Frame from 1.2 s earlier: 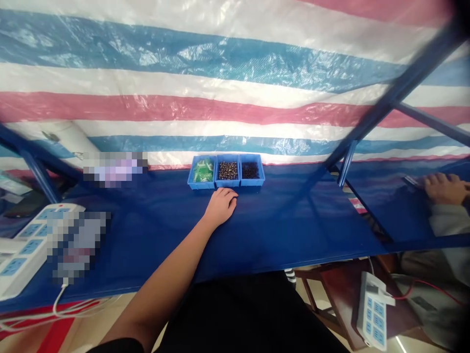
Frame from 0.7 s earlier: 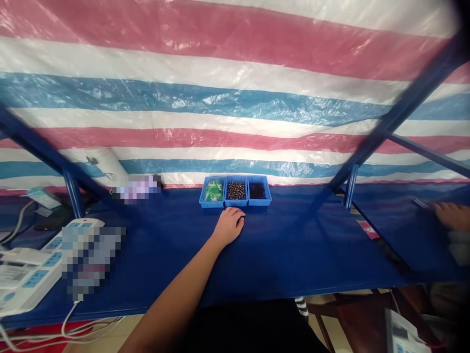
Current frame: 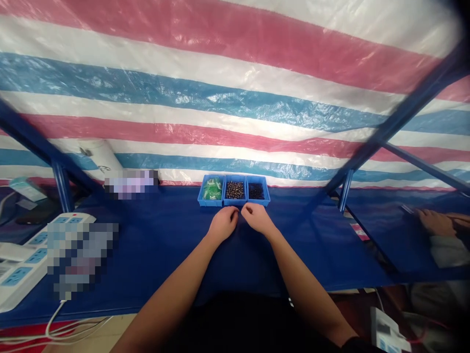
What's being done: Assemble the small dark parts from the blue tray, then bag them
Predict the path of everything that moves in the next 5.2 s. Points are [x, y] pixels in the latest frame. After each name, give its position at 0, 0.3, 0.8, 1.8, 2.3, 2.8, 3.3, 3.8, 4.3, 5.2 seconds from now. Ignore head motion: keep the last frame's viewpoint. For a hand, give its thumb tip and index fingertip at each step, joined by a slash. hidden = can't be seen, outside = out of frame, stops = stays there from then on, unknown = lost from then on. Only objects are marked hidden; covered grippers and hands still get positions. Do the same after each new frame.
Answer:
blue plastic tray: [211, 190] [211, 190] [211, 190] [213, 189] [209, 189] [200, 190] [236, 210] [218, 205] [205, 197] [213, 189]
bunch of small green bags: [212, 189] [212, 189] [212, 189] [213, 188] [209, 188] [200, 182] [251, 236] [242, 235] stops
left hand: [236, 213]/[240, 213] [236, 213]/[239, 212] [236, 221]/[234, 229] [221, 203]/[213, 191] [218, 204]/[203, 191] [187, 194]/[173, 186] [245, 221]/[238, 195] [218, 202]/[213, 185] [191, 191]/[189, 191] [213, 198]/[207, 190]
right hand: [244, 210]/[246, 217] [241, 214]/[250, 222] [240, 218]/[249, 224] [238, 211]/[232, 206] [235, 217]/[230, 209] [241, 207]/[237, 201] [253, 198]/[240, 202] [253, 197]/[247, 201] [247, 204]/[243, 206] [261, 198]/[257, 195]

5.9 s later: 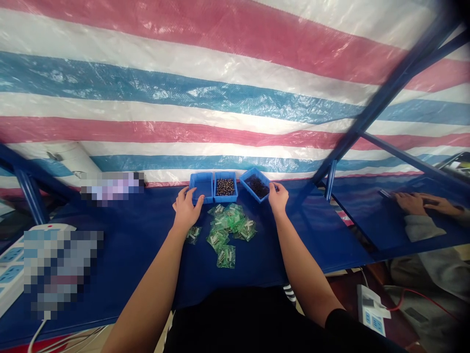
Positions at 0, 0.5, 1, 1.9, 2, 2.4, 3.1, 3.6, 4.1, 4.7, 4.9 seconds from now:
blue plastic tray: [256, 184] [231, 202] [226, 206] [226, 208] [226, 208] [225, 210] [226, 210] [227, 210] [227, 210] [224, 204] [227, 201]
heap of small black parts: [256, 185] [232, 203] [228, 211] [227, 214] [226, 214] [226, 216] [227, 219] [230, 226] [231, 231] stops
left hand: [202, 197]/[196, 188] [202, 197]/[197, 189] [198, 196]/[189, 188] [206, 205]/[205, 212] [208, 206]/[205, 212] [205, 203]/[205, 203] [207, 207]/[210, 199] [208, 212]/[209, 201] [210, 212]/[211, 201] [211, 211]/[203, 200] [209, 212]/[199, 195]
right hand: [272, 184]/[271, 184] [248, 195]/[246, 193] [237, 207]/[245, 201] [244, 198]/[238, 195] [244, 197]/[239, 196] [242, 201]/[239, 198] [244, 196]/[238, 201] [243, 196]/[238, 201] [243, 196]/[233, 202] [241, 207]/[239, 190] [241, 205]/[244, 192]

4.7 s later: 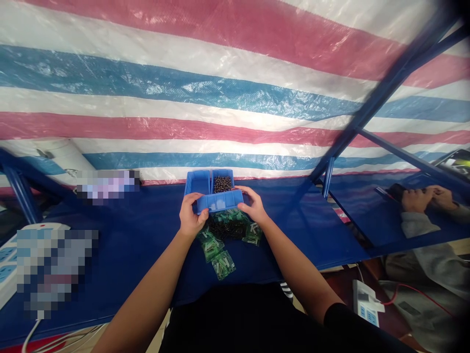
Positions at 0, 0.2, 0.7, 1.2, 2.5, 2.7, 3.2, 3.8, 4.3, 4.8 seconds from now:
blue plastic tray: [222, 182] [222, 182] [222, 182] [222, 182] [213, 191] [215, 193] [222, 195] [225, 193] [225, 193] [225, 176]
blue plastic tray: [220, 202] [223, 199] [250, 182] [247, 183] stops
heap of dark brass-tipped parts: [222, 183] [222, 183] [222, 183] [222, 183] [213, 197] [214, 198] [220, 205] [227, 219] [226, 227] [226, 227]
left hand: [207, 209]/[200, 198] [205, 211]/[195, 193] [198, 197]/[191, 189] [205, 199]/[197, 189] [206, 198]/[198, 183] [209, 204]/[201, 185] [212, 209]/[211, 189] [211, 210]/[218, 196] [208, 210]/[208, 197] [217, 199]/[212, 181]
right hand: [237, 205]/[236, 188] [238, 203]/[241, 190] [262, 184]/[264, 185] [241, 194]/[242, 181] [223, 216]/[219, 210] [233, 208]/[237, 187] [239, 192]/[230, 203] [237, 192]/[229, 204] [235, 195]/[229, 207] [236, 182]/[238, 175]

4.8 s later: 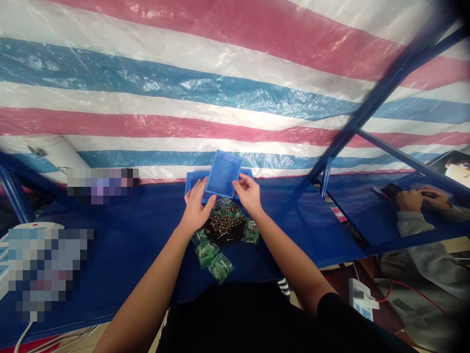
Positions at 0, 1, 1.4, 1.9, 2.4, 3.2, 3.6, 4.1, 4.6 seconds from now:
bunch of small green bags: [217, 244] [217, 244] [217, 244] [217, 244] [217, 244] [217, 244] [217, 244] [218, 239] [222, 236]
left hand: [215, 197]/[210, 179] [200, 200]/[199, 195] [201, 200]/[201, 193] [203, 201]/[203, 194] [203, 199]/[204, 194] [209, 196]/[207, 192] [210, 196]/[206, 189] [197, 195]/[199, 191] [218, 264]/[217, 227]
right hand: [234, 181]/[236, 174] [228, 186]/[227, 187] [226, 199]/[224, 198] [228, 203]/[224, 201] [242, 194]/[240, 190] [233, 194]/[238, 189] [234, 194]/[241, 183] [220, 236]/[213, 211] [238, 253]/[238, 220]

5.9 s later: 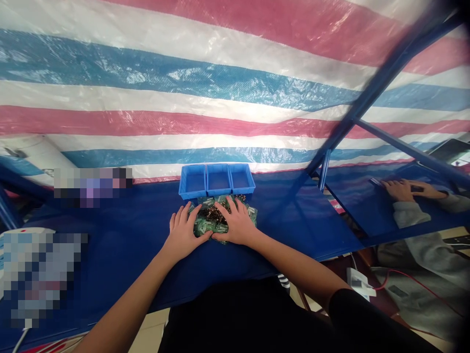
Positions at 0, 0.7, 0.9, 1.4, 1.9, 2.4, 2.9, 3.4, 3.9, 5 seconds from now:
bunch of small green bags: [212, 222] [216, 216] [216, 218] [217, 215] [218, 214] [219, 214] [215, 217] [216, 216] [223, 215] [218, 217]
heap of dark brass-tipped parts: [215, 215] [213, 217] [210, 220] hidden hidden hidden [222, 218] [228, 218] [235, 216] [221, 216]
left hand: [210, 230]/[202, 206] [204, 227]/[209, 206] [209, 229]/[208, 208] [194, 231]/[200, 208] [195, 229]/[198, 208] [196, 227]/[189, 208] [206, 225]/[198, 206] [202, 232]/[185, 210] [217, 237]/[209, 207] [221, 237]/[214, 209]
right hand: [214, 238]/[217, 204] [217, 235]/[213, 208] [207, 242]/[209, 208] [207, 237]/[205, 211] [205, 229]/[204, 216] [206, 223]/[205, 218] [221, 193]/[218, 192] [240, 206]/[236, 200] [261, 202]/[267, 185] [225, 236]/[230, 200]

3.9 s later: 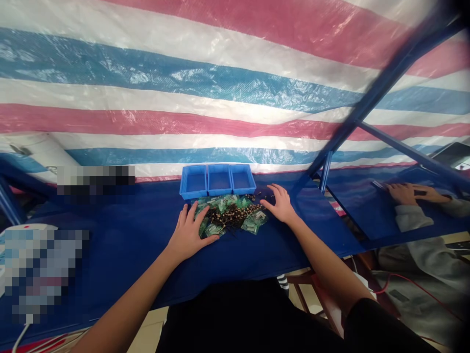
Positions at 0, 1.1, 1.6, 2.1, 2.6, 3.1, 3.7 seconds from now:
heap of dark brass-tipped parts: [234, 216] [220, 216] [218, 217] [221, 215] [221, 215] [222, 217] [218, 215]
left hand: [216, 237]/[208, 207] [220, 237]/[214, 209] [209, 224]/[203, 202] [196, 201]/[193, 188] [196, 203]/[190, 187] [221, 239]/[215, 211] [221, 222]/[219, 201]
right hand: [261, 203]/[267, 186] [224, 236]/[229, 200] [224, 252]/[227, 209] [237, 191]/[247, 175] [240, 190]/[250, 173] [225, 247]/[227, 217] [225, 217]/[227, 214]

